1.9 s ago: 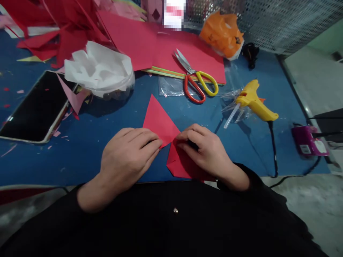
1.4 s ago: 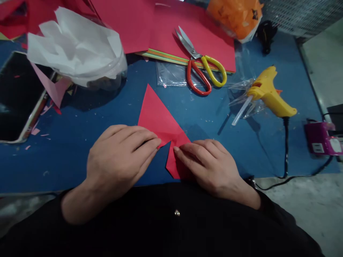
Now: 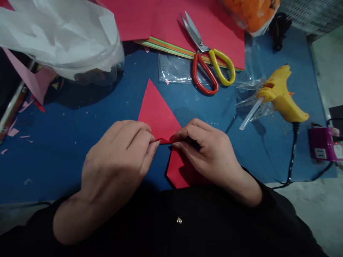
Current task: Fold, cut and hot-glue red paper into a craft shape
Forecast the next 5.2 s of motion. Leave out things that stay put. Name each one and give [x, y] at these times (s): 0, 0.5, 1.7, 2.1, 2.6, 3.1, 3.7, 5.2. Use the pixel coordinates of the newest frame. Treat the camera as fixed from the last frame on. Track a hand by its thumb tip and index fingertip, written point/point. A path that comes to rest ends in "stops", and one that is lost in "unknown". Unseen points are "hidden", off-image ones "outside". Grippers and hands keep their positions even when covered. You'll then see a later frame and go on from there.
left hand: [153, 142]/[153, 145] [155, 141]/[153, 145] [140, 142]/[140, 136] [148, 141]/[149, 141] [147, 140]/[146, 141] [145, 140]/[146, 142] [143, 147]/[149, 143] [175, 185]/[171, 151]

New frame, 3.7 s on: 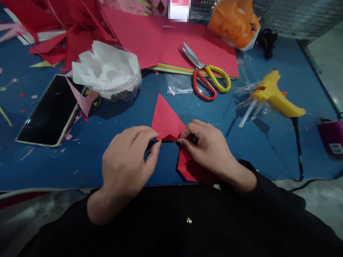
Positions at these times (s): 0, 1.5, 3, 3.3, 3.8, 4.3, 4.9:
left hand: [158, 143]/[162, 140] [185, 176]/[180, 148] [178, 173]/[175, 146] [181, 176]/[179, 147] [182, 169]/[180, 145] [164, 170]/[163, 145] [173, 177]/[178, 148]
right hand: [181, 139]/[183, 143] [183, 139]/[183, 141] [182, 164]/[178, 143] [184, 163]/[180, 144] [185, 163]/[179, 144] [188, 158]/[177, 143] [197, 156]/[184, 140]

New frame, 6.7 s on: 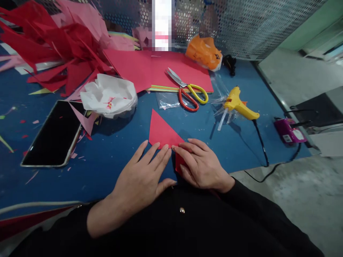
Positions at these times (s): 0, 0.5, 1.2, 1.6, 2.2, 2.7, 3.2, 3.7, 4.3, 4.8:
folded red paper triangle: [174, 142] [174, 143] [182, 156] [181, 154] [174, 143] [171, 144] [167, 147] stops
yellow hot glue gun: [236, 103] [236, 103] [233, 102] [233, 100] [232, 100] [256, 112] [191, 153] [189, 157] stops
left hand: [176, 177]/[172, 152] [163, 173]/[163, 152] [180, 172]/[174, 150] [183, 171]/[175, 149] [165, 153]/[169, 145] [157, 144]/[160, 144] [155, 142]/[156, 141] [157, 144]/[158, 142] stops
right hand: [180, 166]/[174, 150] [182, 164]/[171, 150] [241, 113]/[240, 109] [236, 113]/[236, 108] [234, 108]/[235, 105] [240, 123]/[234, 119] [185, 160]/[182, 160] [182, 162]/[184, 164] stops

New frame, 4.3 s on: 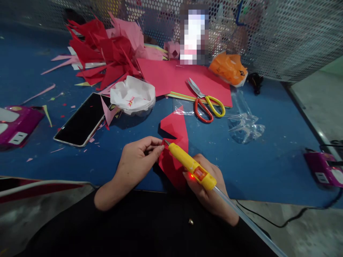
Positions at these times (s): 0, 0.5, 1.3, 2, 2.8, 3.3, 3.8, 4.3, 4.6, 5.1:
yellow hot glue gun: [193, 168] [194, 167] [194, 167] [191, 168] [233, 157] [230, 156] [228, 156] stops
left hand: [163, 146]/[166, 145] [163, 146]/[166, 146] [163, 146]/[166, 146] [162, 146]/[165, 144] [164, 159]/[168, 146] [172, 172]/[171, 152] [178, 180]/[172, 154] [179, 184]/[174, 153] [180, 185]/[175, 153] [180, 182]/[175, 154]
right hand: [184, 171]/[186, 172] [184, 170]/[188, 173] [184, 170]/[188, 174] [184, 170]/[190, 176] [221, 160]/[219, 165] [220, 159]/[218, 164] [218, 159]/[216, 161] [218, 159]/[216, 161] [218, 159]/[215, 159] [218, 159]/[214, 158]

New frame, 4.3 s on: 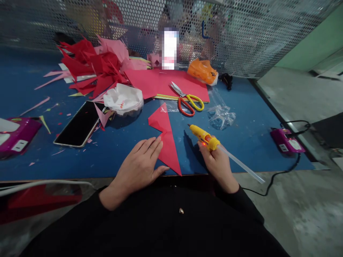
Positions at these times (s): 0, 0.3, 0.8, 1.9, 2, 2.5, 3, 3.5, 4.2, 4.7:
yellow hot glue gun: [205, 137] [205, 137] [204, 137] [204, 137] [204, 137] [206, 137] [206, 136] [193, 119] stops
left hand: [170, 167]/[163, 144] [170, 167]/[164, 143] [170, 165]/[164, 143] [166, 161]/[164, 144] [165, 160]/[164, 143] [165, 159]/[162, 134] [170, 163]/[169, 141] [166, 161]/[165, 142] [158, 152]/[161, 133] [168, 160]/[168, 139]
right hand: [200, 142]/[200, 145] [199, 142]/[199, 144] [199, 142]/[198, 144] [199, 142]/[200, 145] [199, 142]/[200, 145] [200, 142]/[196, 144] [200, 141]/[199, 149] [191, 123]/[185, 127] [188, 122]/[185, 133] [188, 123]/[185, 133]

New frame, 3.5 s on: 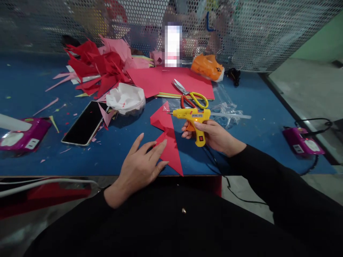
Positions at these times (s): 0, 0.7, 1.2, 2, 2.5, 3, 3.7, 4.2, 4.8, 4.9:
folded red paper triangle: [168, 138] [169, 137] [168, 136] [167, 137] [155, 140] [170, 141] [164, 137] [160, 139] stops
yellow hot glue gun: [195, 118] [196, 119] [195, 120] [197, 120] [203, 115] [209, 109] [192, 126] [186, 133] stops
left hand: [168, 161]/[166, 142] [159, 152]/[162, 132] [169, 160]/[170, 139] [164, 136]/[160, 137] [153, 129]/[159, 132] [158, 137]/[161, 144] [160, 130]/[162, 130] stops
right hand: [192, 123]/[187, 127] [190, 122]/[187, 132] [190, 122]/[187, 133] [191, 122]/[188, 133] [198, 118]/[193, 127] [205, 112]/[199, 118] [187, 133]/[186, 138] [180, 139]/[181, 142] [179, 139]/[178, 140] [179, 139]/[178, 140]

